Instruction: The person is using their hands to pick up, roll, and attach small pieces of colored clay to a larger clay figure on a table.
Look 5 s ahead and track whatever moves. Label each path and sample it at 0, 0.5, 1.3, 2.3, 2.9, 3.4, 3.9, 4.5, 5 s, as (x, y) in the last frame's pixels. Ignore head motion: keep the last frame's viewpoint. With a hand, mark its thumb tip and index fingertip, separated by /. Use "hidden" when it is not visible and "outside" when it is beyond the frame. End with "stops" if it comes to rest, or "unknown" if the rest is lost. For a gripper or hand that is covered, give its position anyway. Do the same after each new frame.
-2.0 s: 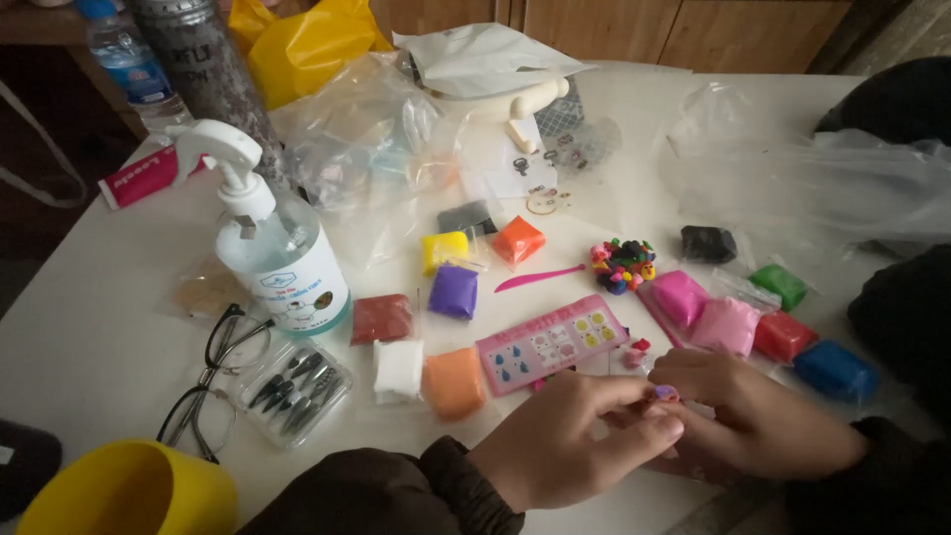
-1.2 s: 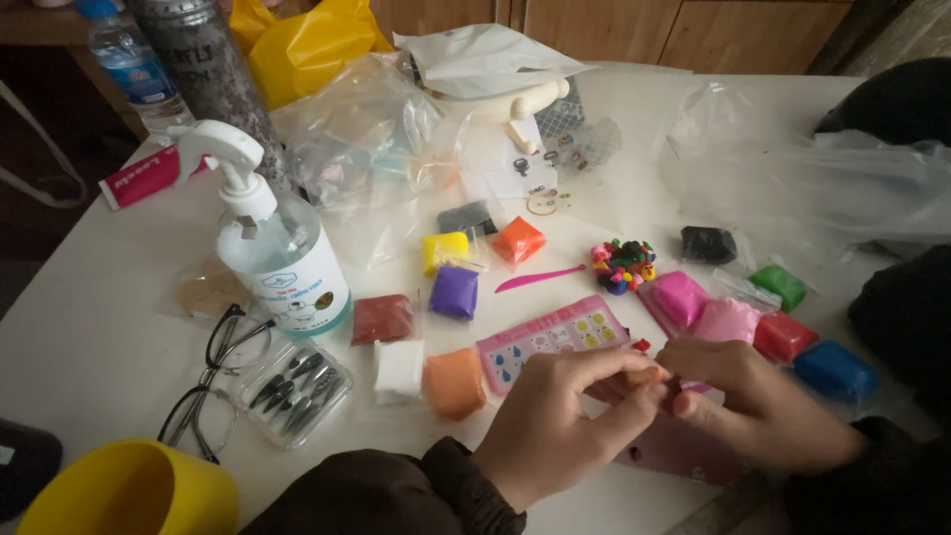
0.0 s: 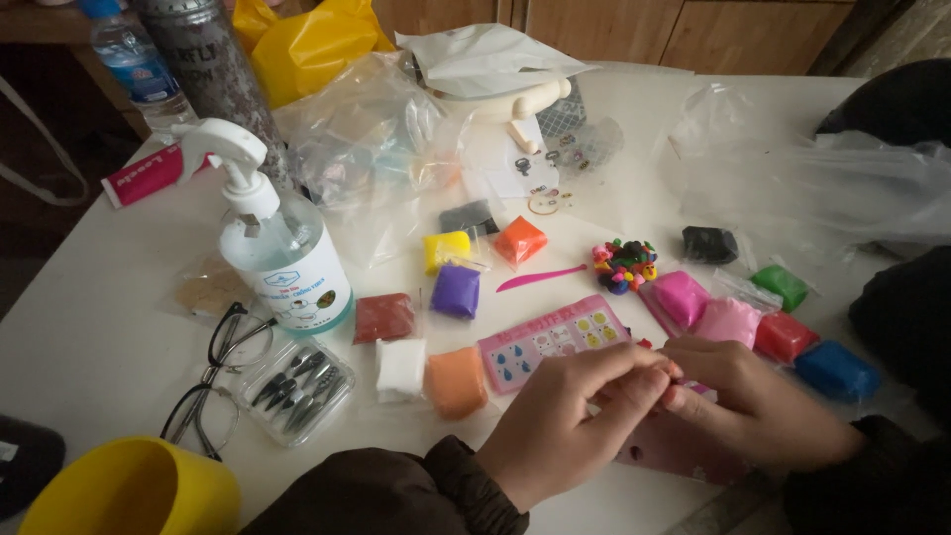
small reddish-brown clay lump: (667, 373) (629, 349) (663, 384) (664, 362) (657, 353) (651, 352) (648, 357) (654, 357) (662, 355)
left hand: (660, 378)/(674, 381) (646, 368)/(641, 346) (653, 371)/(638, 433) (658, 380)/(651, 385) (628, 362)/(620, 386) (633, 362)/(629, 379) (632, 363)/(632, 379) (633, 359)/(631, 382) (644, 361)/(650, 362)
right hand: (664, 398)/(649, 403) (644, 407)/(663, 407) (656, 407)/(644, 416) (663, 373)/(640, 354) (699, 334)/(660, 353) (668, 366)/(651, 345) (662, 400)/(656, 365) (681, 352)/(678, 393) (671, 372)/(665, 400)

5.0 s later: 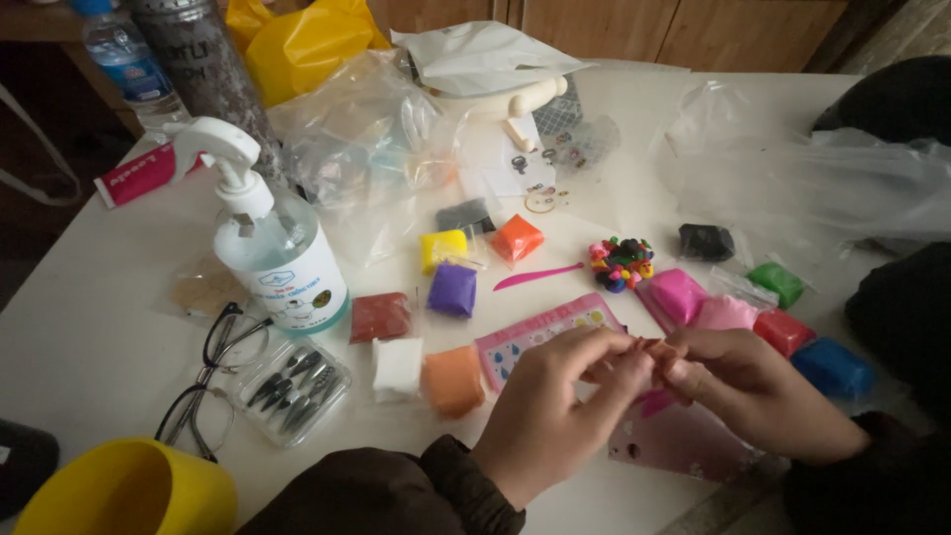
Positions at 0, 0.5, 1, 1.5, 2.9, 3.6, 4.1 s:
small reddish-brown clay lump: (661, 354) (649, 352) (647, 354) (648, 353) (648, 371) (646, 359) (653, 373)
left hand: (643, 360)/(649, 360) (627, 357)/(634, 367) (643, 368)/(641, 389) (632, 359)/(642, 370) (641, 361)/(645, 381) (624, 347)/(622, 394) (648, 376)/(643, 382)
right hand: (670, 370)/(664, 399) (680, 339)/(670, 377) (670, 375)/(620, 330) (668, 368)/(631, 358) (641, 408)/(642, 386) (678, 347)/(668, 380) (647, 393)/(657, 396)

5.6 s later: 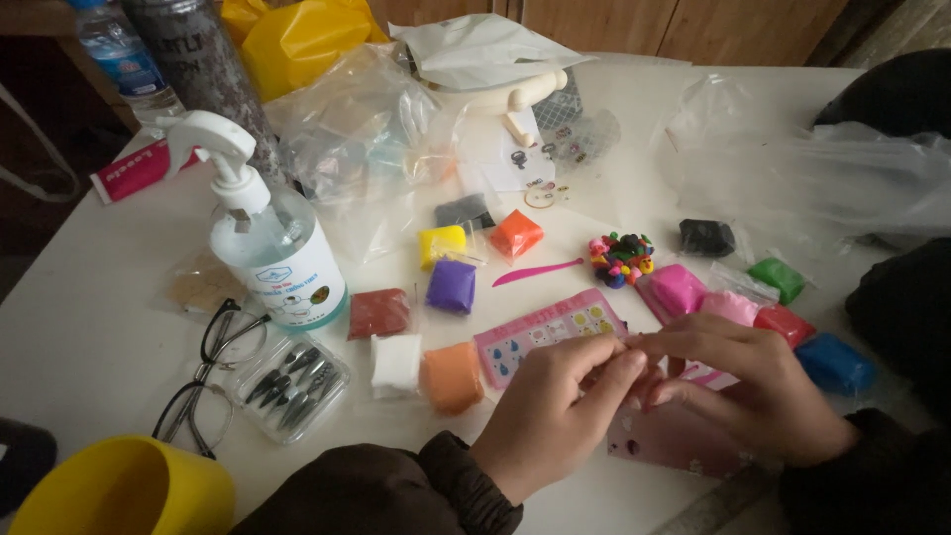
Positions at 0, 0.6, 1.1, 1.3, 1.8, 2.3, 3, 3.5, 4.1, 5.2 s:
small reddish-brown clay lump: (645, 373) (652, 366) (633, 341) (626, 337) (619, 342) (644, 355) (660, 370) (662, 372) (660, 362) (626, 347)
left hand: (635, 358)/(637, 384) (651, 375)/(643, 395) (615, 336)/(619, 374) (619, 331)/(640, 340) (622, 342)/(630, 360) (624, 336)/(672, 351) (644, 364)/(668, 407) (637, 353)/(685, 380) (646, 360)/(623, 420) (627, 346)/(644, 355)
right hand: (650, 400)/(631, 343) (668, 361)/(659, 367) (693, 331)/(643, 310) (668, 376)/(621, 322) (689, 332)/(662, 313) (659, 383)/(636, 315) (665, 386)/(638, 372) (683, 388)/(646, 361) (664, 380)/(640, 371) (729, 324)/(675, 349)

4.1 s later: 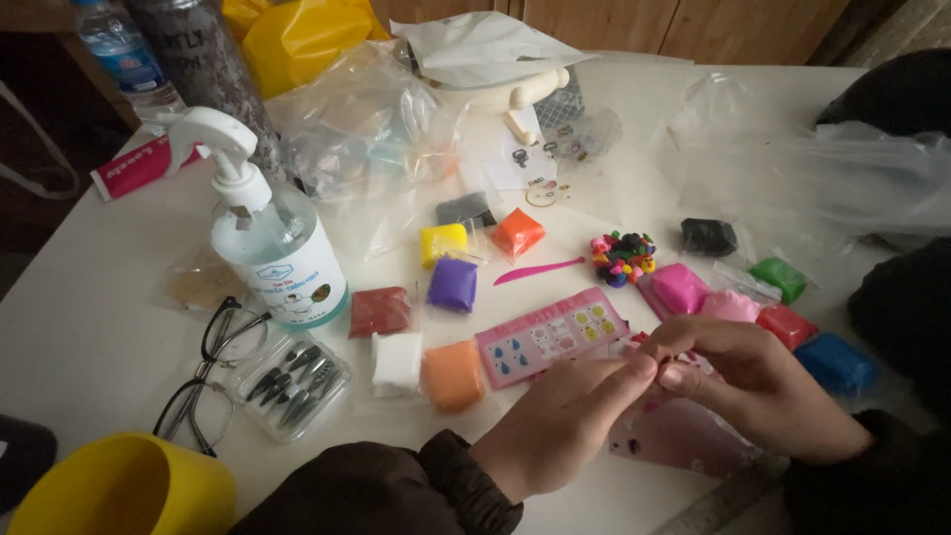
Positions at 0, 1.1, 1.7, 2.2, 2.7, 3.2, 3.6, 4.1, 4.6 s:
small reddish-brown clay lump: (661, 358) (627, 344) (642, 346) (641, 335) (648, 351) (654, 363) (648, 368) hidden hidden
left hand: (647, 356)/(624, 416) (628, 342)/(645, 352) (632, 347)/(656, 358) (638, 345)/(664, 333) (656, 371)/(671, 360) (645, 375)/(675, 342) (667, 396)/(671, 340) (635, 343)/(636, 388) (607, 317)/(674, 320)
right hand: (665, 377)/(640, 367) (730, 320)/(676, 346) (699, 330)/(637, 335) (694, 329)/(639, 323) (683, 327)/(630, 337) (666, 362)/(625, 344) (657, 364)/(634, 368) (686, 336)/(628, 364) (685, 331)/(641, 334)

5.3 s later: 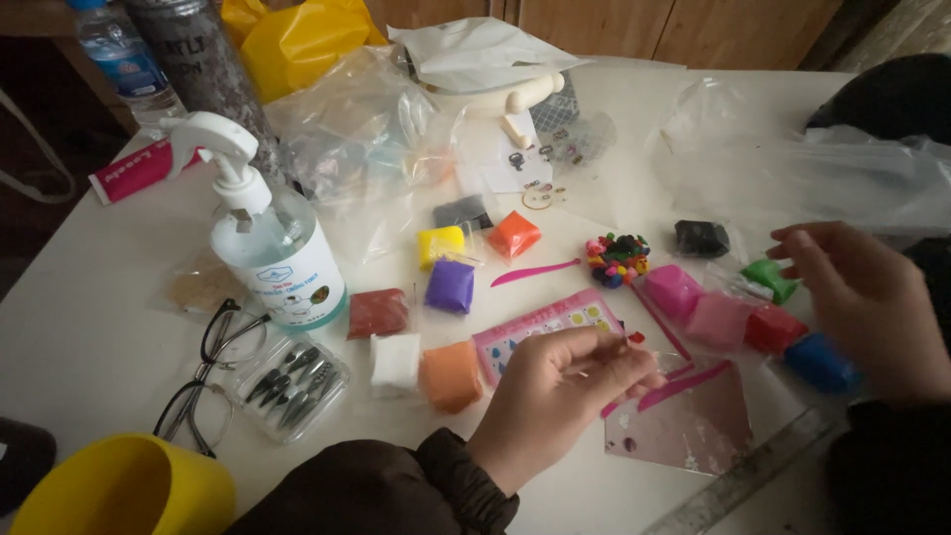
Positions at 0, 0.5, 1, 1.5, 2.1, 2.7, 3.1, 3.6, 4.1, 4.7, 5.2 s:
bag of white clay: (394, 363) (394, 363) (394, 363) (394, 363) (394, 363) (410, 303) (595, 347) (620, 345) (611, 330) (615, 340) (607, 335)
left hand: (649, 360)/(656, 368) (623, 335)/(623, 296) (608, 321)/(662, 350) (617, 322)/(686, 328) (414, 333)/(388, 336) (438, 292)/(411, 273) (569, 300)/(572, 321) (613, 336)/(597, 298) (648, 368)/(606, 375) (631, 370)/(610, 376) (620, 378)/(601, 383)
right hand: (794, 238)/(776, 246) (761, 256)/(745, 253) (622, 401)/(615, 301) (654, 394)/(651, 354) (641, 362)/(611, 345) (630, 399)/(617, 384) (663, 346)/(621, 334) (660, 344)/(650, 341) (642, 379)/(649, 371) (642, 377)/(622, 375) (634, 386)/(633, 368)

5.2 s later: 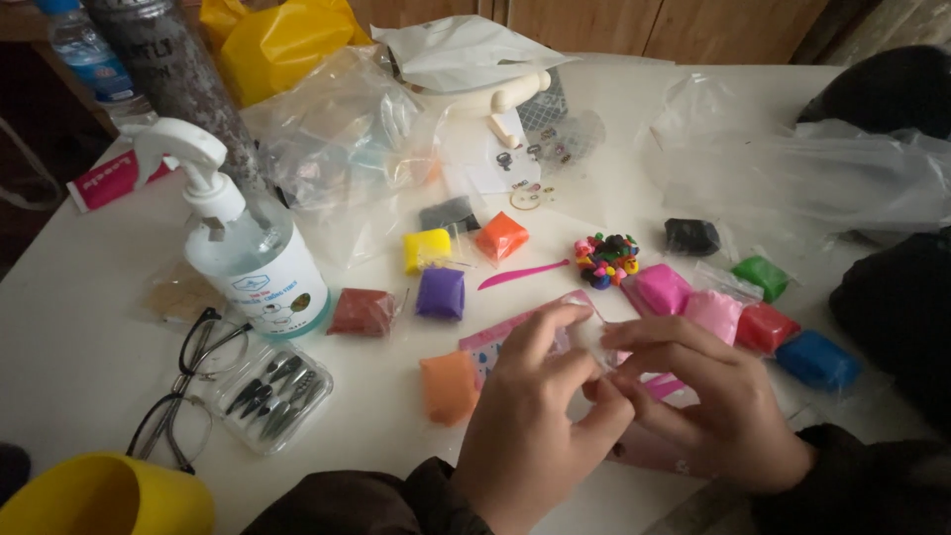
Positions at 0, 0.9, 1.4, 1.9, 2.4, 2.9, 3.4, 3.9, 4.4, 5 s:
bag of white clay: (590, 342) (617, 347) (592, 331) (602, 336) (595, 354) (601, 358) (594, 380) (602, 388) (605, 398) (632, 399)
pink plastic sculpting tool: (664, 386) (664, 386) (657, 394) (654, 399) (646, 348) (640, 343) (639, 367) (651, 385) (662, 398) (676, 392)
left hand: (606, 384)/(587, 389) (625, 373)/(617, 309) (597, 353)/(583, 293) (611, 354)/(590, 296) (634, 376)/(598, 311) (617, 364)/(612, 319) (637, 386)/(620, 360) (647, 403)/(622, 342) (646, 409)/(614, 352) (642, 409)/(626, 389)
right hand: (621, 391)/(620, 372) (652, 349)/(640, 343) (669, 419)/(650, 402) (657, 409)/(646, 404) (673, 356)/(667, 367) (664, 349)/(663, 359) (657, 377)/(659, 389) (663, 387)/(662, 410) (670, 389)/(684, 408) (681, 382)/(665, 389)

